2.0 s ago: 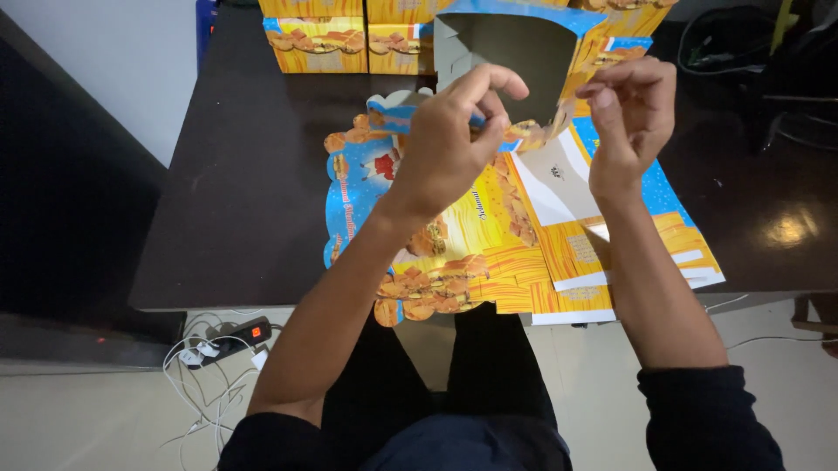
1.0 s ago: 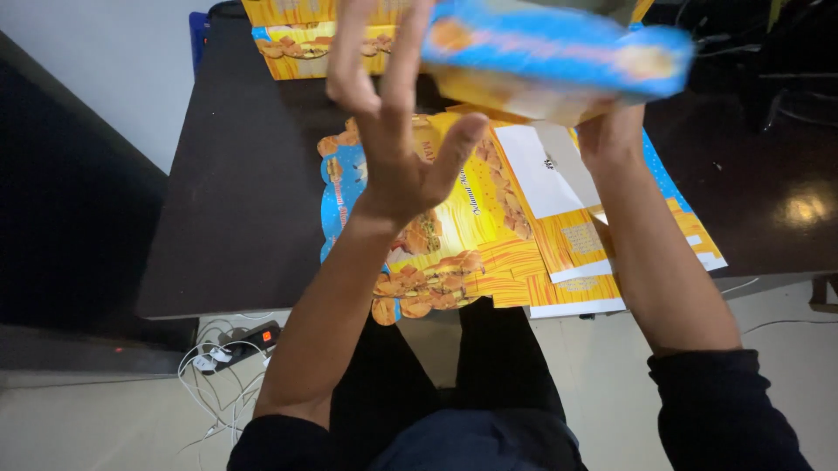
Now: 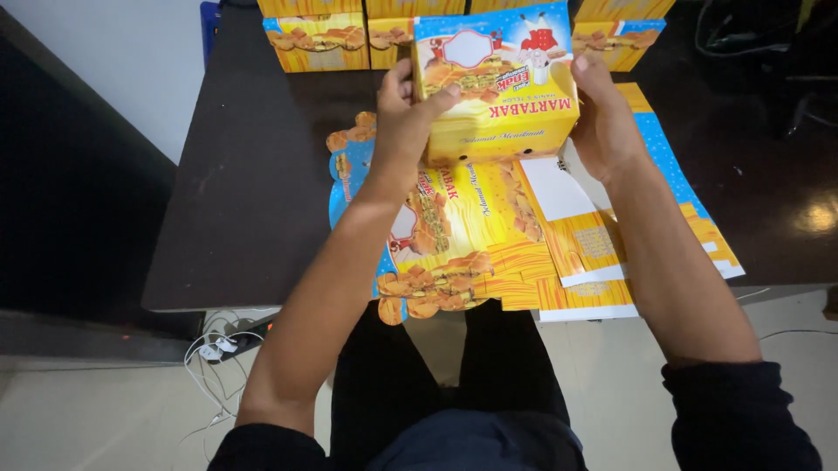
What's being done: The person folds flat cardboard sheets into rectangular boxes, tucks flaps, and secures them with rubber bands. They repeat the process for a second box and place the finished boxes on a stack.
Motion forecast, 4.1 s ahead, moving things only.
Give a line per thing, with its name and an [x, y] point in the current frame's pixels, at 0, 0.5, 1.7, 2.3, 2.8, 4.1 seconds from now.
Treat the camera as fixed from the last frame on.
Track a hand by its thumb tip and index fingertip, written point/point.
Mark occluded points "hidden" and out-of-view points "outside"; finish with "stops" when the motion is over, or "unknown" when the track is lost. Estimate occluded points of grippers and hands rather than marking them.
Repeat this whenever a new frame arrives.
yellow and blue martabak cardboard box: [495, 85] [494, 113] [493, 122] [497, 121] [502, 131] [504, 138]
left hand: [452, 89]/[419, 61] [438, 69]/[399, 63] [443, 78]/[435, 74] [449, 77]/[446, 67] [456, 82]/[458, 70] [461, 85]/[460, 64]
right hand: [571, 65]/[561, 72] [557, 79]/[572, 91] [551, 84]/[558, 52] [565, 90]/[587, 35] [577, 93]/[582, 57] [566, 82]/[590, 47]

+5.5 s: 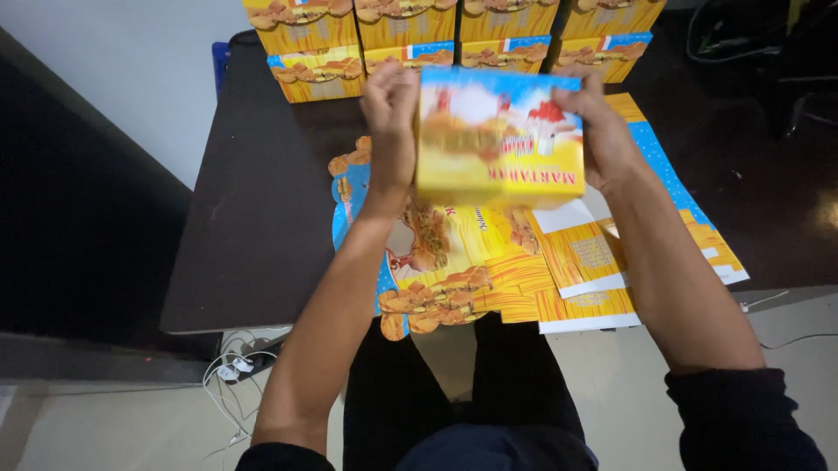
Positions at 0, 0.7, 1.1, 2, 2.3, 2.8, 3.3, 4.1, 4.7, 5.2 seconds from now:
yellow and blue martabak cardboard box: [500, 137] [433, 18] hidden hidden hidden hidden hidden hidden hidden hidden
die-cut martabak cardboard box sheet: [520, 222] [520, 222] [520, 222] [520, 222] [520, 222] [520, 222] [520, 222] [513, 213] [506, 213] [506, 211]
left hand: [407, 81]/[396, 62] [406, 65]/[313, 24] outside [374, 131]/[340, 76] [393, 159]/[369, 100] [509, 92]/[513, 6] [520, 254]/[517, 173] [517, 258]/[520, 206] [511, 247]/[519, 192] [509, 247]/[518, 192]
right hand: [552, 93]/[562, 89] [598, 101]/[624, 19] [590, 93]/[623, 20] [594, 82]/[617, 29] [589, 83]/[616, 32] [590, 80]/[615, 41] [571, 83]/[578, 76] [527, 199]/[514, 178] [619, 299]/[599, 231] [632, 289]/[604, 235]

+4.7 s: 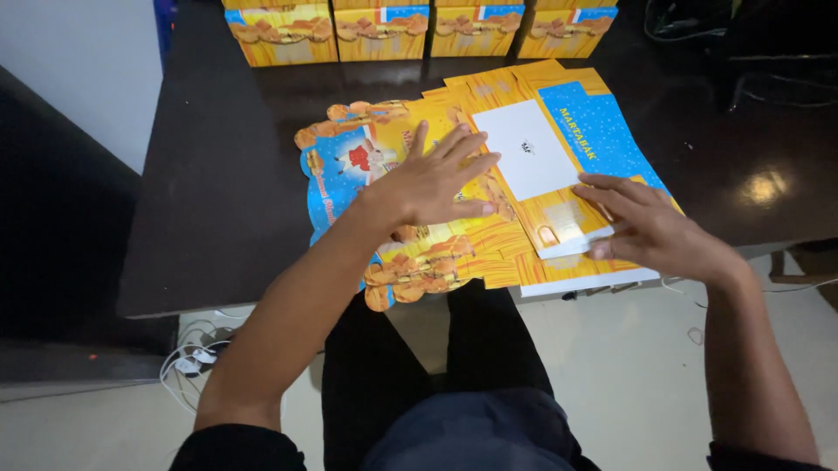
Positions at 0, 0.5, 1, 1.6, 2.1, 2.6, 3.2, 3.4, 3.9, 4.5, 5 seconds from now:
die-cut martabak cardboard box sheet: [488, 173] [489, 171] [486, 171] [527, 131] [491, 80] [428, 117] [438, 150] [431, 149] [393, 137] [385, 141] [383, 143]
left hand: [494, 206]/[499, 154] [493, 206]/[498, 153] [492, 206]/[498, 153] [432, 114]/[445, 71] [319, 38]/[385, 22] outside [277, 76]/[250, 25] [455, 208]/[456, 121] [481, 185]/[484, 172] [459, 169]/[467, 162] [462, 160]/[472, 143]
right hand: [595, 253]/[575, 190] [606, 245]/[580, 194] [621, 256]/[587, 230] [712, 131]/[696, 114] unknown

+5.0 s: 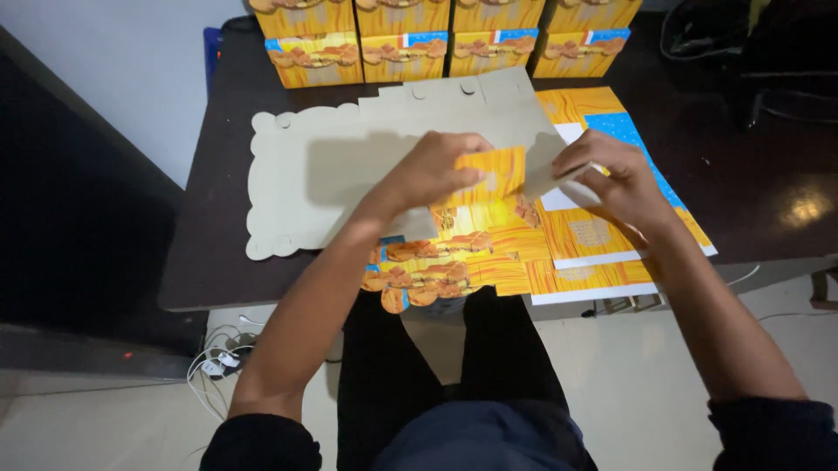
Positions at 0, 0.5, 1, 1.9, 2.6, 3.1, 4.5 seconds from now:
die-cut martabak cardboard box sheet: [409, 160] [397, 152] [391, 170] [397, 160] [397, 161] [399, 163] [398, 169]
left hand: [482, 176]/[492, 159] [479, 180]/[497, 162] [473, 215]/[490, 203] [491, 157]/[507, 135] [491, 162]/[515, 150] [497, 167]/[522, 154] [498, 184]/[512, 173]
right hand: [562, 175]/[555, 177] [522, 170]/[521, 161] [536, 158]/[538, 154] [495, 245]/[494, 202] [503, 204]/[503, 196] [514, 188]/[512, 182] [522, 178]/[522, 165]

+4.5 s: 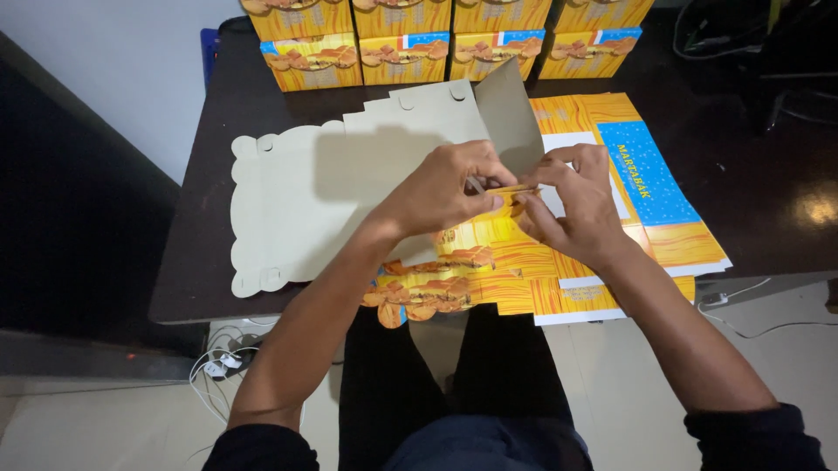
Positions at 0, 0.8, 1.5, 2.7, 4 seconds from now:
die-cut martabak cardboard box sheet: [395, 181] [398, 181] [395, 181] [418, 184] [485, 200]
left hand: [500, 197]/[516, 185] [494, 197]/[519, 179] [505, 192]/[517, 186] [430, 250]/[439, 236] [479, 205]/[490, 223]
right hand: [526, 190]/[526, 177] [525, 186]/[530, 181] [522, 186]/[527, 182] [485, 233]/[480, 200] [576, 254]/[562, 261]

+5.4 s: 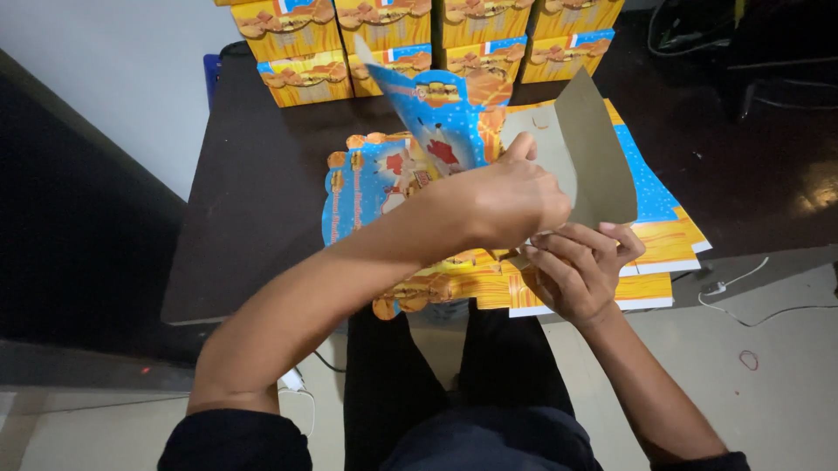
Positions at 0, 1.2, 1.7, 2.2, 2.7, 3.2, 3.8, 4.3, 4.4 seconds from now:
die-cut martabak cardboard box sheet: [504, 170] [515, 176] [521, 179] [516, 179] [505, 171] [487, 180] [467, 189] [433, 196] [436, 191]
left hand: [524, 215]/[524, 224] [585, 211]/[586, 226] [585, 213]/[586, 228] [564, 195]/[573, 195] [515, 200]/[536, 196] [514, 260]/[510, 271] [462, 253]/[445, 269] [408, 254]/[418, 273] [418, 263]/[414, 263]
right hand: [525, 252]/[522, 250] [537, 237]/[546, 246] [535, 240]/[545, 251] [545, 233]/[549, 241] [539, 234]/[567, 249] [526, 267]/[569, 262] [497, 223]/[483, 217] [572, 144]/[529, 142] [568, 134]/[544, 130]

